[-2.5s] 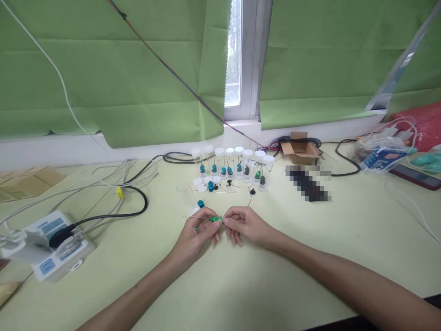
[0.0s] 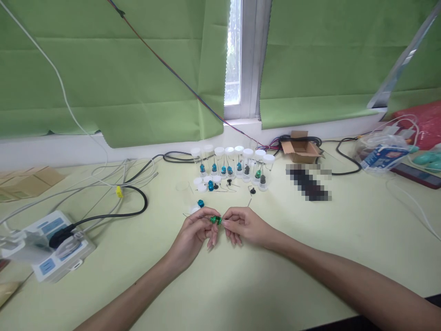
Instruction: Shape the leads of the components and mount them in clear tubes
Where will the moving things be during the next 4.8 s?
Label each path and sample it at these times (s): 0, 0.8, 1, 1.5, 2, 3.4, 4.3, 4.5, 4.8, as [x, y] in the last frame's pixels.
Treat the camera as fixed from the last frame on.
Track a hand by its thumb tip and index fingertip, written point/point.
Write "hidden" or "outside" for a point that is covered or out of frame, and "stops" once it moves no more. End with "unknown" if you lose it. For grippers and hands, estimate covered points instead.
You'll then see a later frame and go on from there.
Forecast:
left hand: [214, 222]/[219, 217] [210, 216]/[215, 217] [209, 216]/[215, 216] [209, 214]/[215, 216] [208, 208]/[217, 217] [217, 214]/[221, 220] [216, 215]/[220, 220] stops

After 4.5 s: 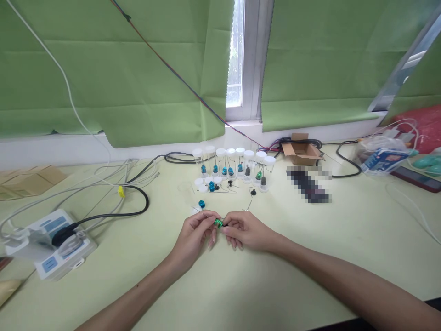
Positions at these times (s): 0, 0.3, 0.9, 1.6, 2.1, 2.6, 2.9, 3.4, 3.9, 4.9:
left hand: [218, 216]/[221, 220] [217, 218]/[221, 219] [217, 214]/[219, 219] [215, 214]/[215, 212] [212, 214]/[217, 218] [204, 206]/[216, 225] [206, 206]/[216, 226] [206, 207]/[216, 227] [204, 208]/[216, 229] [206, 215]/[214, 228]
right hand: [222, 230]/[224, 235] [221, 227]/[223, 233] [223, 219]/[226, 227] [222, 220]/[227, 228] [222, 221]/[226, 228] [221, 225]/[224, 231] stops

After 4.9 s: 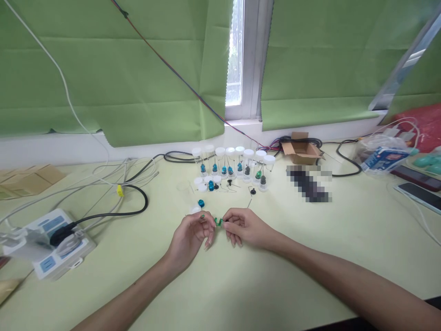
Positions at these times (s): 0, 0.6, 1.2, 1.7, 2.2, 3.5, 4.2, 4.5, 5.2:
left hand: [205, 214]/[213, 227] [213, 214]/[218, 219] [216, 213]/[219, 220] [216, 212]/[220, 222] [218, 215]/[219, 223] [219, 216]/[220, 225] stops
right hand: [222, 225]/[223, 230] [221, 225]/[224, 230] [221, 225]/[223, 232] [221, 227]/[223, 232] [221, 230]/[223, 234] [222, 232]/[223, 236] stops

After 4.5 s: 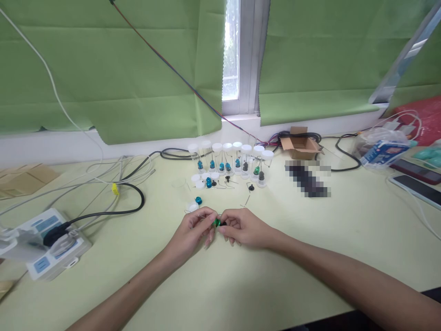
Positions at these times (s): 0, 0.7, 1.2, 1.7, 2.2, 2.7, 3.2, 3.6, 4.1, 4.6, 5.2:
left hand: [217, 215]/[219, 224] [217, 215]/[220, 224] [218, 216]/[220, 225] [218, 216]/[220, 225] [217, 216]/[220, 225] [217, 217]/[219, 225] [216, 215]/[221, 221] [213, 211]/[223, 218] [214, 213]/[223, 214] stops
right hand: [218, 231]/[221, 233] [218, 232]/[221, 233] [218, 232]/[221, 233] [218, 232]/[222, 233] [219, 231]/[222, 232] [220, 232]/[222, 233] [219, 232]/[222, 232] [219, 228]/[224, 232] [219, 215]/[222, 222] [218, 221]/[224, 215] [219, 217]/[224, 220]

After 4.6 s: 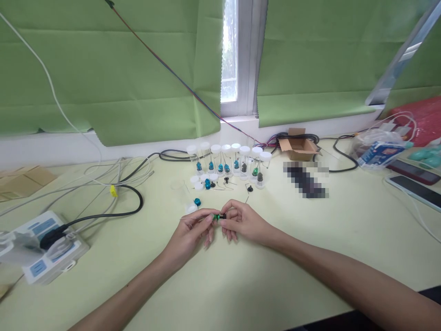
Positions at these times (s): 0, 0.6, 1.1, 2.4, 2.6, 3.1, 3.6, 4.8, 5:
right hand: [217, 222]/[222, 217] [218, 218]/[222, 221] [218, 219]/[221, 222] [218, 222]/[221, 224] [217, 225]/[221, 224] [218, 221]/[222, 227] [218, 220]/[221, 226] stops

